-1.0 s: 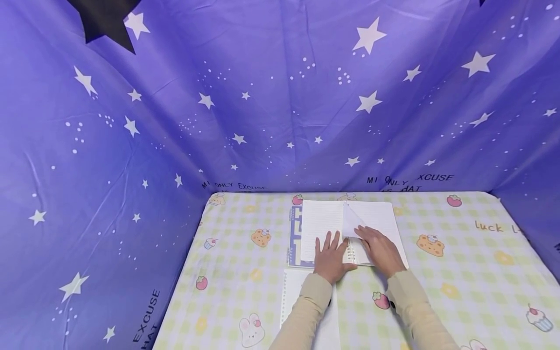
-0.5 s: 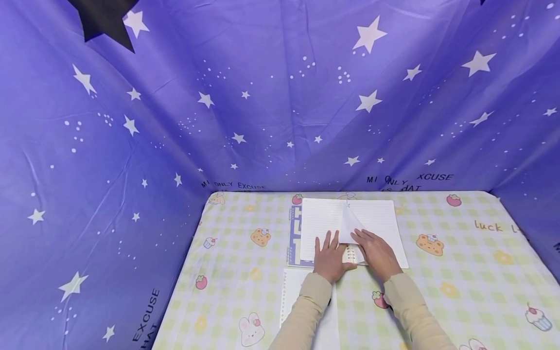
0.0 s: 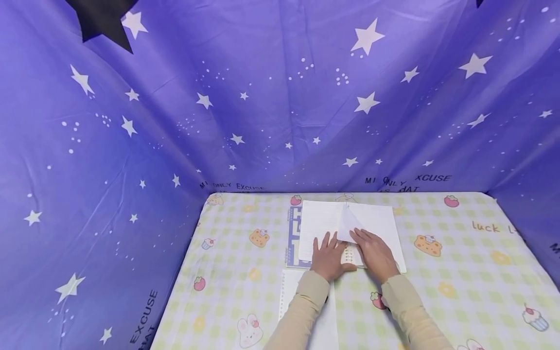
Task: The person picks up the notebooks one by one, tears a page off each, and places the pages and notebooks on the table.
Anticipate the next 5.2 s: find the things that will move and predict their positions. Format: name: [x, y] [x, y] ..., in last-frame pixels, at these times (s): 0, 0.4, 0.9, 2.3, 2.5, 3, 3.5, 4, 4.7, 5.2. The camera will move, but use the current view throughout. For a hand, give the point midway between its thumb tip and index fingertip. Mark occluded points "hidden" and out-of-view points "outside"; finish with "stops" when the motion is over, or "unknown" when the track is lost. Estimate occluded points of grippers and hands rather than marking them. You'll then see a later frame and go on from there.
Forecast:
white notebook page: [361, 227] [361, 227] [361, 227] [355, 236] [355, 235] [358, 231] [358, 231] [357, 234] [357, 238] [356, 243]
left hand: [359, 255] [355, 253] [362, 255] [355, 249] [355, 249] [360, 241] [362, 236] [365, 237] [357, 251] [360, 250]
right hand: [363, 239] [365, 233] [362, 238] [357, 249] [358, 249] [363, 240] [364, 242] [363, 246] [369, 247] [373, 256]

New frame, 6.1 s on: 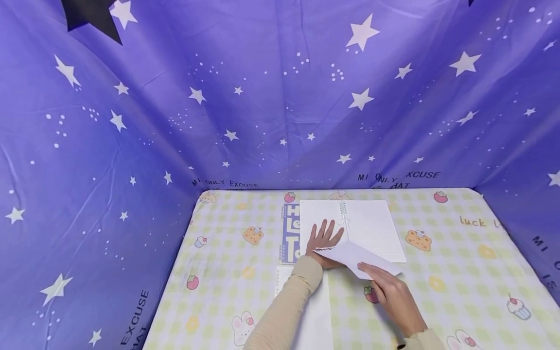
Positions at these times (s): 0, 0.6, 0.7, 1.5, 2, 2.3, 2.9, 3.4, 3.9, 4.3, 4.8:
white notebook page: [357, 259] [361, 269] [361, 270] [353, 273] [351, 267] [352, 265] [364, 269] [369, 285] [376, 300] [379, 304] [382, 306]
left hand: [353, 246] [350, 241] [350, 241] [355, 247] [341, 241] [343, 256] [350, 262] [355, 280] [358, 293] [361, 299] [363, 301]
right hand: [373, 275] [375, 283] [375, 284] [383, 281] [380, 275] [381, 270] [394, 265] [398, 269] [402, 283] [404, 289] [404, 288]

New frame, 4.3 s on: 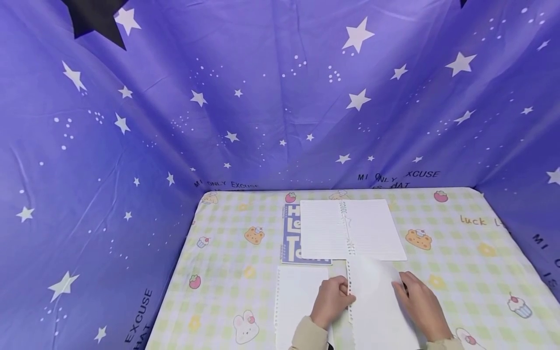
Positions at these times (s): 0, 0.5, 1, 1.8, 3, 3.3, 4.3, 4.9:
left hand: [361, 297] [363, 299] [360, 294] [338, 266] [313, 249] [312, 248] [312, 247] [313, 242]
right hand: [404, 287] [403, 286] [405, 283] [393, 266] [349, 253] [348, 252] [349, 251] [344, 252]

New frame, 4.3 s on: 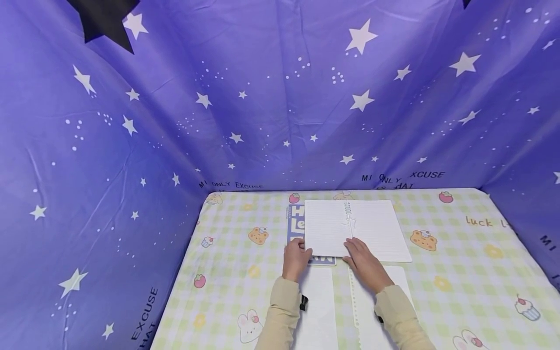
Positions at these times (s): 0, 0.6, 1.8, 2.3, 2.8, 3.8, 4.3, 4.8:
pale lavender spiral notebook: [353, 229] [353, 229] [359, 227] [363, 227] [367, 227] [373, 225] stops
left hand: [316, 248] [316, 242] [334, 231] [346, 228] [358, 226] [371, 237] [376, 241] [380, 244]
right hand: [353, 252] [348, 252] [348, 243] [350, 239] [357, 234] [377, 231] [389, 232] [401, 235]

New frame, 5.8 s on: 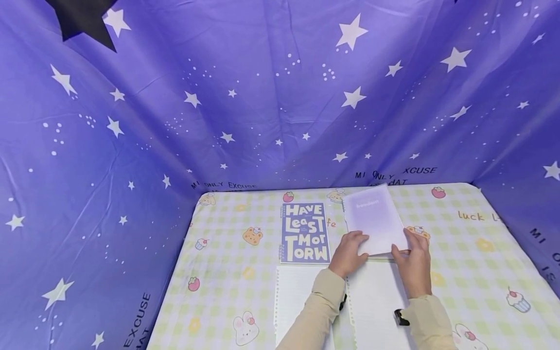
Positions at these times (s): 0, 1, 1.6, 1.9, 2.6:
right hand: [408, 239] [411, 245] [410, 250] [409, 250] [400, 245]

